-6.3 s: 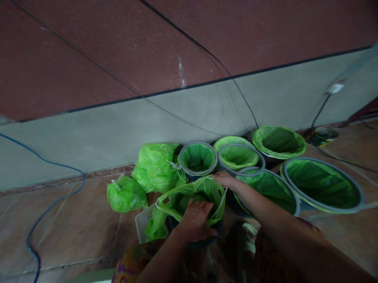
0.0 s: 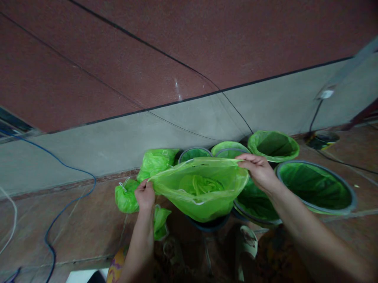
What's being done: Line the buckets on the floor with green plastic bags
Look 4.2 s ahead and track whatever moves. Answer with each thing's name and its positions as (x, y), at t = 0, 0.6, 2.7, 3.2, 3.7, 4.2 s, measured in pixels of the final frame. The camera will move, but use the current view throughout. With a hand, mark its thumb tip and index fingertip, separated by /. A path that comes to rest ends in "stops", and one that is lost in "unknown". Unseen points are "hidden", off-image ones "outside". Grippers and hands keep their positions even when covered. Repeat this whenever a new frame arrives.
green plastic drawstring bag: (201, 189) (207, 204) (207, 203) (207, 201) (206, 208) (201, 208)
left hand: (151, 182)/(154, 180) (175, 186)/(178, 191) (201, 199)/(205, 197) (199, 198)/(200, 197) (197, 206)/(200, 205) (200, 203)/(203, 202)
right hand: (237, 164)/(235, 163) (228, 195)/(228, 196) unknown

